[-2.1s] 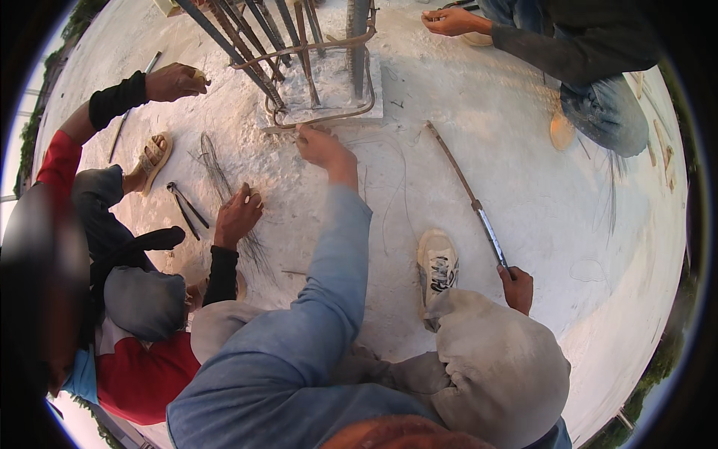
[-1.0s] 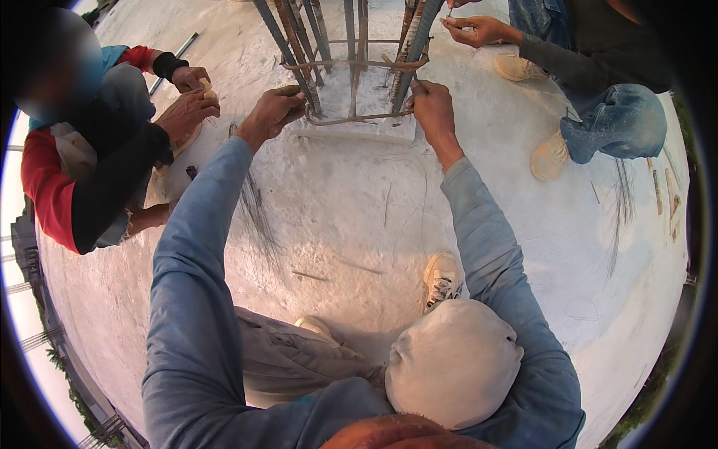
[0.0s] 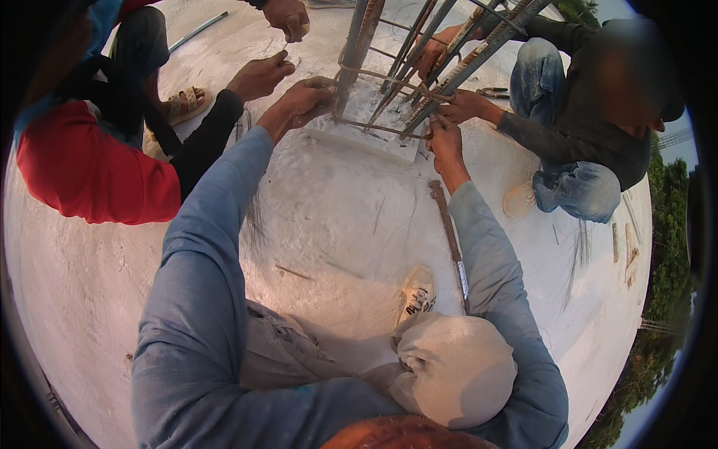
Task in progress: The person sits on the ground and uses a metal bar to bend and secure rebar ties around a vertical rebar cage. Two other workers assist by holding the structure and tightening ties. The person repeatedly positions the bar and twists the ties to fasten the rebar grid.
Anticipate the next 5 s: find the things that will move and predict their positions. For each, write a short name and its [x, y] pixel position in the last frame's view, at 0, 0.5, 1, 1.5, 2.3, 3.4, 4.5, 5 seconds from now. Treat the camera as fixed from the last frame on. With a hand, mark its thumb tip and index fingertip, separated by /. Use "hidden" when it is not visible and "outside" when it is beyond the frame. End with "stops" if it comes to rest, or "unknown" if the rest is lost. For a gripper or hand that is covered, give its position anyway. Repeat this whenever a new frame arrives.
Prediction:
rectangular rebar stirrup: [387, 106] [388, 103] [388, 98] [378, 95] [375, 94] [389, 95] [385, 97] [385, 100]
left hand: [333, 89]/[336, 87] [337, 87]/[337, 87] [331, 82]/[335, 83] [325, 82]/[330, 83] [319, 84]/[324, 85] [331, 86]/[333, 87] [330, 62]/[349, 70] [331, 63]/[348, 75]

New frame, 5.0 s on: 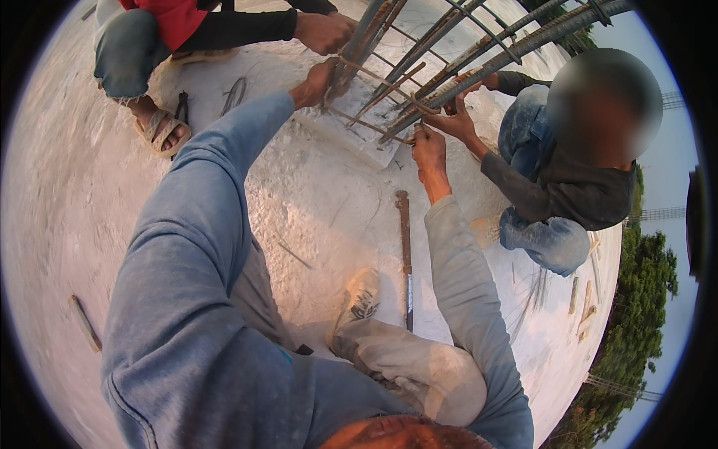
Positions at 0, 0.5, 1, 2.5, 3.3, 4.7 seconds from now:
left hand: [335, 56]/[348, 71] [342, 60]/[351, 73] [337, 55]/[349, 74] [333, 56]/[331, 80] [333, 55]/[338, 74] [339, 55]/[344, 73]
right hand: [416, 125]/[409, 136] [418, 129]/[411, 136] [419, 127]/[412, 135] [402, 136]/[391, 147] [379, 239]/[378, 246] [386, 259]/[384, 266]

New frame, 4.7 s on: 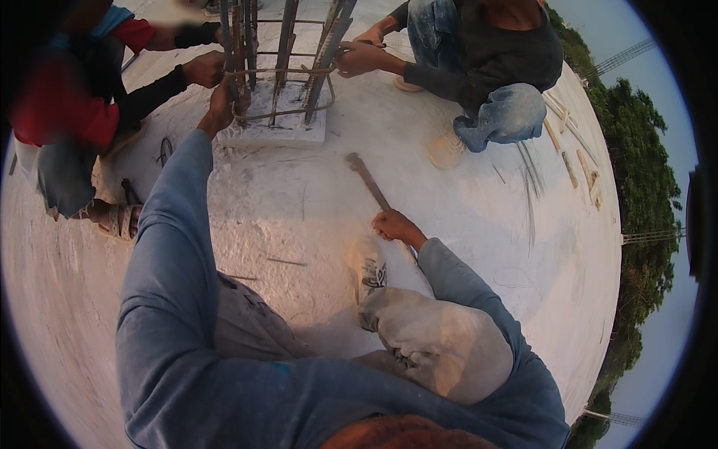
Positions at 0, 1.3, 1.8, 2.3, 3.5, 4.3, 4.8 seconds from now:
rusty rebar bending bar with chrome handle: [395, 222] [396, 224] [394, 221] [395, 221] [396, 221] [397, 223] [413, 188]
rectangular rebar stirrup: [283, 91] [285, 91] [276, 93] [272, 93] [277, 94] [269, 97] [271, 97]
right hand: [372, 223]/[374, 230] [375, 224]/[376, 229] [368, 222]/[371, 230] [368, 223]/[370, 230] [374, 220]/[374, 224] [399, 242]/[403, 242] [406, 203]/[414, 201]

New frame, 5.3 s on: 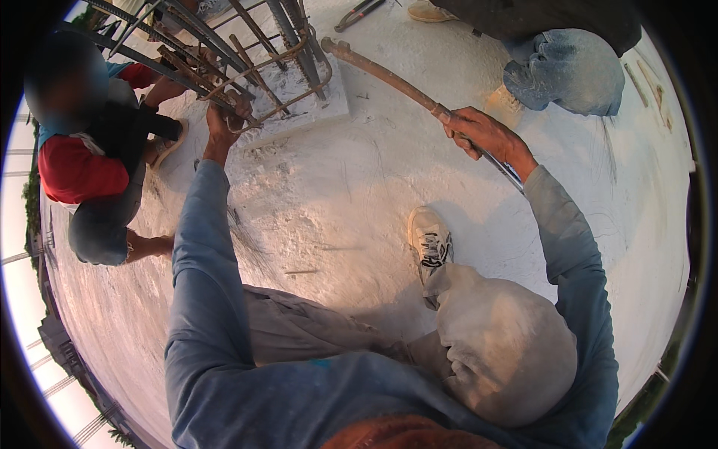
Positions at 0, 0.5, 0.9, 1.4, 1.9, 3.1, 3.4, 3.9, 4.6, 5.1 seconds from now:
rusty rebar bending bar with chrome handle: [441, 112] [437, 133] [414, 166] [414, 166] [414, 166] [422, 168] [423, 168] [422, 168] [441, 126] [443, 86]
rectangular rebar stirrup: [274, 85] [282, 90] [283, 90] [288, 95] [285, 94] [289, 78] [290, 78] [288, 79] [273, 84] [270, 94]
left hand: [218, 89]/[234, 103] [220, 89]/[239, 100] [218, 90]/[238, 102] [220, 94]/[241, 104] [221, 91]/[242, 100] [227, 81]/[243, 84] [226, 83]/[243, 82] [224, 85]/[239, 87] [214, 88]/[232, 103] [215, 96]/[230, 108]
right hand: [442, 122]/[456, 137] [437, 150]/[451, 153] [382, 87]/[378, 84] [306, 63]/[293, 60] [309, 55]/[299, 61] [449, 204]/[455, 187] [448, 204]/[454, 187] [445, 204]/[452, 187] [458, 155]/[471, 162] [467, 106]/[481, 109]

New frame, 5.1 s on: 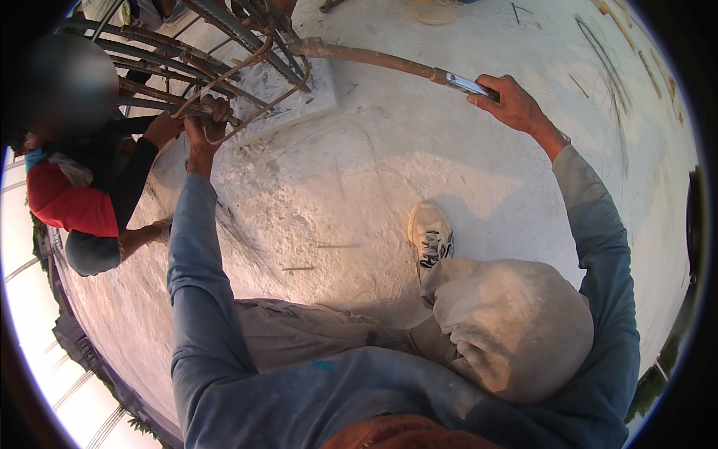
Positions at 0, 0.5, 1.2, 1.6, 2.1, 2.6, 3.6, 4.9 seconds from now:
rusty rebar bending bar with chrome handle: [439, 76] [439, 60] [435, 74] [434, 77] [435, 82] [435, 80] [445, 62] [416, 142]
rectangular rebar stirrup: [254, 90] [254, 87] [254, 85] [255, 78] [257, 77] [263, 79] [267, 76] [263, 73]
left hand: [195, 99]/[212, 109] [196, 96]/[213, 111] [202, 92]/[218, 106] [208, 92]/[223, 99] [183, 102]/[205, 85] [181, 107]/[210, 91] [182, 103]/[211, 88] [182, 100]/[214, 87]
right hand: [468, 97]/[483, 98] [469, 78]/[487, 77] [470, 96]/[492, 97] [470, 101]/[494, 101] [470, 105]/[492, 103] [468, 101]/[488, 98] [480, 80]/[491, 81] [457, 174]/[474, 175]

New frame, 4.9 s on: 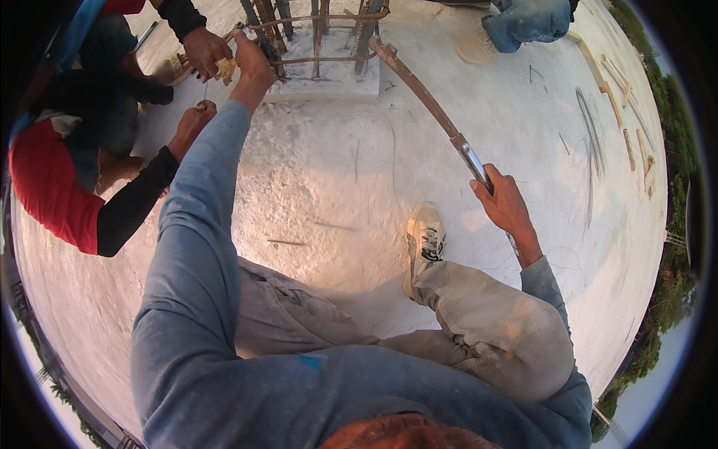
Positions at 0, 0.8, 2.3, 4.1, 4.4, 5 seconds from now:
rusty rebar bending bar with chrome handle: [458, 140] [455, 142] [450, 145] [452, 158] [442, 156] [441, 148]
left hand: [233, 31]/[269, 34] [241, 27]/[266, 28] [264, 51]/[262, 57] [240, 25]/[277, 26] [224, 37]/[252, 37] [356, 64]/[371, 65]
right hand: [474, 178]/[484, 184] [470, 175]/[480, 196] [465, 176]/[475, 192] [463, 190]/[468, 211] [452, 190]/[459, 210] [449, 184]/[458, 203]

